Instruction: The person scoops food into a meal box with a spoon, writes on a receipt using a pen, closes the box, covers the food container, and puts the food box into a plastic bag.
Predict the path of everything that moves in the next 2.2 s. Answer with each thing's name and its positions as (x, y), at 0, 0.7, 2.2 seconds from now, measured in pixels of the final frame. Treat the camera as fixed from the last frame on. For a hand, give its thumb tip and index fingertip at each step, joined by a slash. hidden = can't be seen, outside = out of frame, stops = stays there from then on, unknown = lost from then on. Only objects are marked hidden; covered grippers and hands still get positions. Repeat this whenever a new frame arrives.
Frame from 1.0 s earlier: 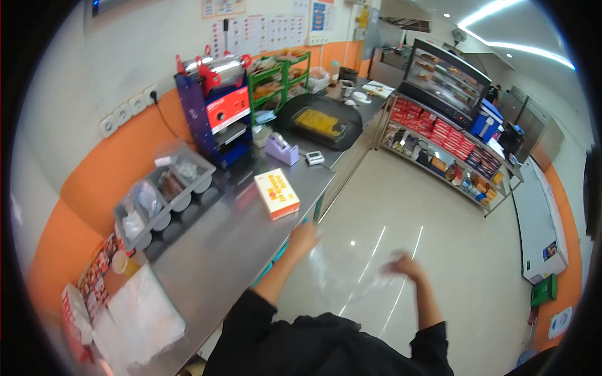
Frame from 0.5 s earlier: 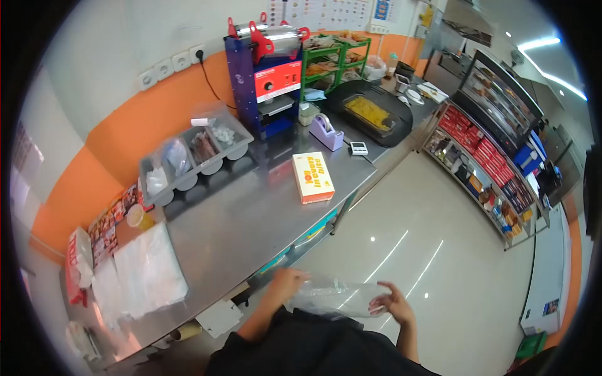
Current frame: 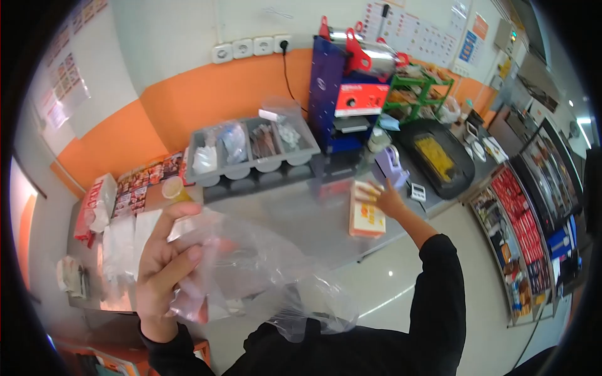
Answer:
clear plastic bag: (259, 273) (306, 160) (308, 217)
white and orange meal box: (368, 210) (396, 143) (316, 229)
left hand: (190, 258)/(189, 201) (293, 126)/(285, 109) (286, 224)/(284, 185)
right hand: (378, 205)/(355, 197) (421, 164)/(394, 123) (323, 241)/(305, 212)

